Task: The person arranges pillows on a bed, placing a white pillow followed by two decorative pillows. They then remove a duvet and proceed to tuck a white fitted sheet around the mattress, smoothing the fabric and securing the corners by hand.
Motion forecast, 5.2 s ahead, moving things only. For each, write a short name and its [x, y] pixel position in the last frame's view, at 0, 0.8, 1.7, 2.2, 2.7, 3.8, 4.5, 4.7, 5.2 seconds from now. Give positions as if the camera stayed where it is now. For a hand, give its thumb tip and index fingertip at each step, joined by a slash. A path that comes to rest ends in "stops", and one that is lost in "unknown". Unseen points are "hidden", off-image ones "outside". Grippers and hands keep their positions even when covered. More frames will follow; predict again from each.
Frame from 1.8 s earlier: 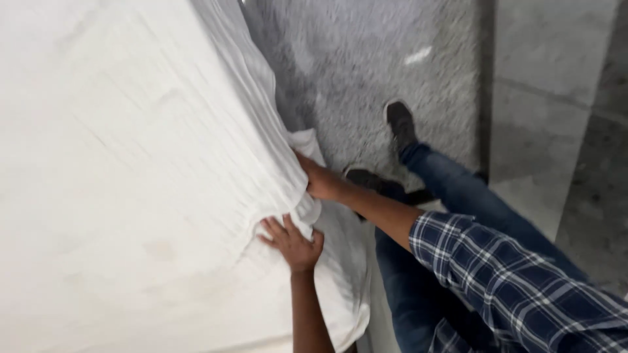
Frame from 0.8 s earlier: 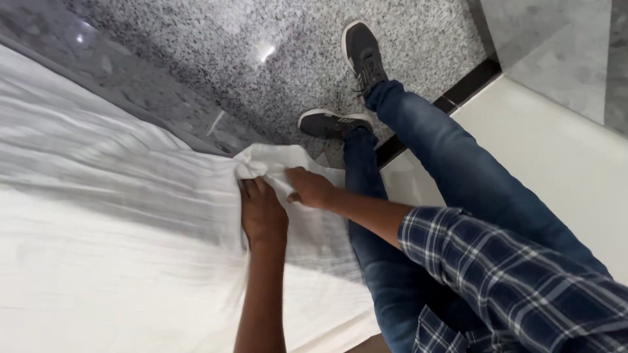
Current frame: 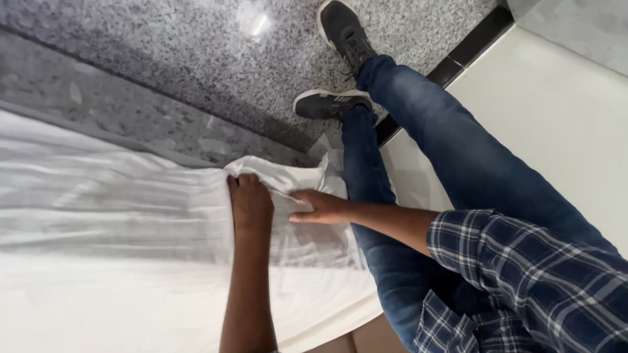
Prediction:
white fitted sheet: [147, 255] [142, 258] [166, 245] [164, 242] [144, 242] outside outside outside outside
left hand: [268, 191]/[255, 190] [267, 205]/[264, 209] [277, 200]/[273, 203] [278, 199]/[272, 200] [273, 190]/[264, 181] [53, 321]/outside [48, 297]/outside [91, 349]/outside [371, 312]/[370, 327]
right hand: [292, 218]/[290, 193] [287, 192]/[275, 192] [333, 204]/[336, 199] [298, 201]/[304, 200] [294, 202]/[300, 209] [167, 291]/[130, 262] outside [104, 311]/[13, 306] [152, 328]/[60, 326]

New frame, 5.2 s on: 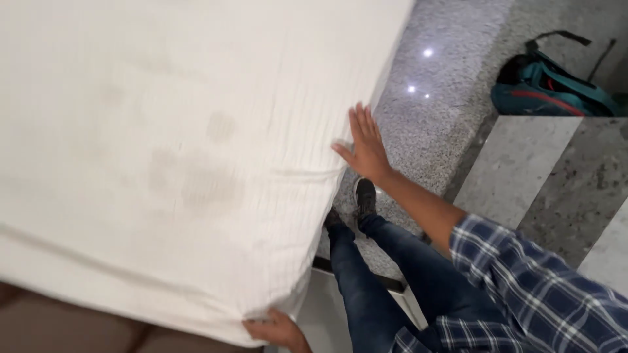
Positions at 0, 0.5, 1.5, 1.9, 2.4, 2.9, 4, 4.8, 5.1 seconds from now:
white fitted sheet: [186, 142] [189, 190] [183, 179] [236, 181] [259, 208] [274, 211] [259, 230] [249, 228] [235, 225]
left hand: [268, 308]/[242, 322] [284, 309]/[289, 309] [283, 337]/[278, 329] [274, 315]/[272, 304] [282, 325]/[277, 313] [302, 275]/[303, 266] [292, 284]/[288, 266] [275, 296]/[269, 279] [281, 325]/[286, 309]
right hand: [333, 146]/[353, 108] [304, 229]/[304, 209] [309, 250]/[311, 244] [318, 272]/[311, 254] [337, 282]/[332, 266] [316, 239]/[317, 227] [292, 239]/[287, 244] [300, 236]/[289, 243] [327, 215]/[319, 221]

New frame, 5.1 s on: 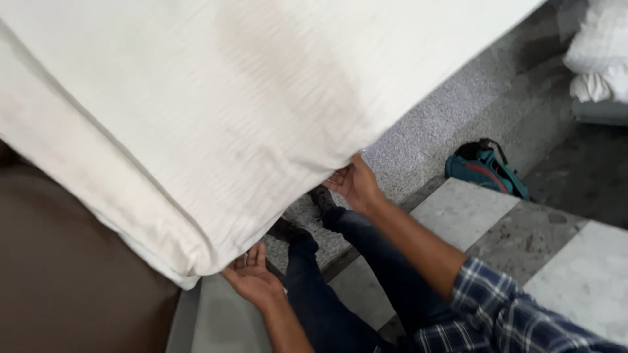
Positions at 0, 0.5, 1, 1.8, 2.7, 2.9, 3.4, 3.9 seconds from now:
white fitted sheet: [231, 98] [219, 55] outside [257, 13] outside outside outside [193, 74]
left hand: [217, 265]/[221, 251] [217, 297]/[225, 288] [256, 265]/[229, 240] [151, 224]/[85, 241] [61, 230]/outside [73, 232]/[33, 219] [101, 235]/[61, 236] [134, 275]/[84, 284]
right hand: [357, 148]/[333, 155] [367, 182]/[367, 188] [324, 204]/[325, 154] [256, 202]/[229, 156] [104, 143]/[137, 130] outside/[18, 158] [35, 223]/[46, 195] [64, 237]/[81, 236]

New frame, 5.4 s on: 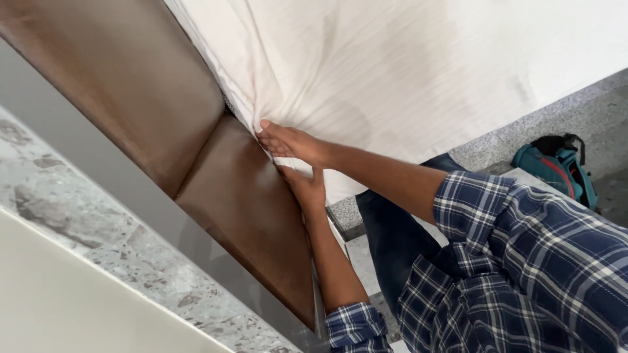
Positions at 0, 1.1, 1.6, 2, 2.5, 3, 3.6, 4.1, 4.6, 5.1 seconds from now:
white fitted sheet: [392, 74] [390, 75] [394, 70] [396, 68] [401, 55] [401, 54] [397, 50] [400, 34] [397, 27] [390, 6]
left hand: [319, 161]/[278, 158] [298, 138]/[268, 138] [323, 149]/[268, 147] [307, 146]/[267, 140] [293, 152]/[271, 124] [287, 127]/[252, 116] [268, 122]/[242, 103] [275, 128]/[255, 94] [278, 88]/[240, 93] [259, 99]/[238, 100]
right hand: [266, 120]/[261, 135] [280, 147]/[262, 128] [272, 152]/[242, 122] [264, 136]/[238, 119] [237, 85]/[242, 73] [238, 104]/[225, 92] [223, 44]/[235, 49] [217, 51]/[221, 35] [212, 38]/[206, 65] [199, 33]/[206, 44]

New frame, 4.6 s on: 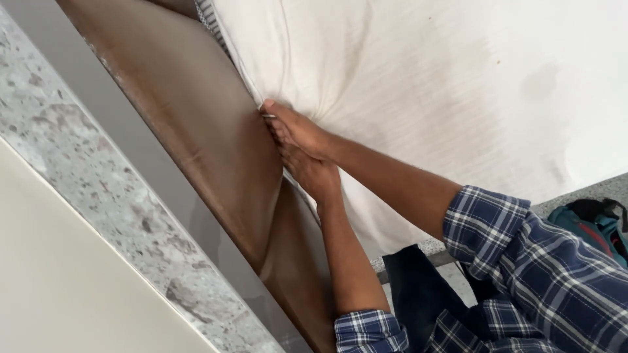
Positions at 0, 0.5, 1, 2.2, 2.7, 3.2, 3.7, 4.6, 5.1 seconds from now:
white fitted sheet: [427, 98] [422, 82] [425, 75] [428, 49] [433, 49] [422, 50] [421, 50] [471, 28] [496, 48]
left hand: [316, 141]/[282, 142] [298, 148]/[279, 147] [301, 145]/[282, 137] [284, 121]/[261, 116] [293, 116]/[278, 105] [297, 114]/[274, 101] [282, 109]/[254, 105] [262, 70]/[241, 69] [294, 99]/[250, 90]
right hand: [267, 100]/[257, 118] [260, 100]/[262, 106] [274, 64]/[286, 80] [267, 75]/[279, 87] [276, 59]/[278, 47] [231, 52]/[239, 55] [215, 11]/[225, 52] [307, 77]/[295, 28] [398, 167]/[413, 121]

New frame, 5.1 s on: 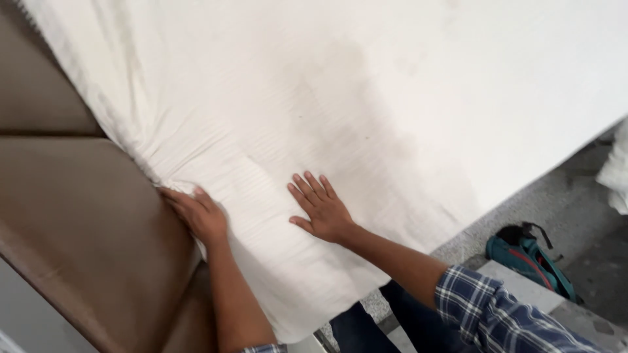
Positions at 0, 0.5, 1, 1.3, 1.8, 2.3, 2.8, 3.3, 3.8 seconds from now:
white fitted sheet: [329, 127] [341, 137] [336, 132] [343, 140] [340, 145] [350, 144] [347, 139] [317, 155] [265, 113]
left hand: [197, 188]/[163, 189] [286, 270]/[254, 265] [302, 286]/[245, 296] [298, 284]/[251, 294] [321, 297]/[284, 284] [327, 256]/[290, 240] [323, 247]/[311, 228] [213, 199]/[170, 195] [118, 112]/[67, 108]
right hand: [291, 221]/[291, 185] [359, 220]/[371, 182] [383, 237]/[410, 194] [380, 240]/[412, 194] [349, 252]/[362, 210] [341, 238]/[347, 202] [359, 232]/[365, 193] [298, 191]/[320, 129] [269, 164]/[299, 100]

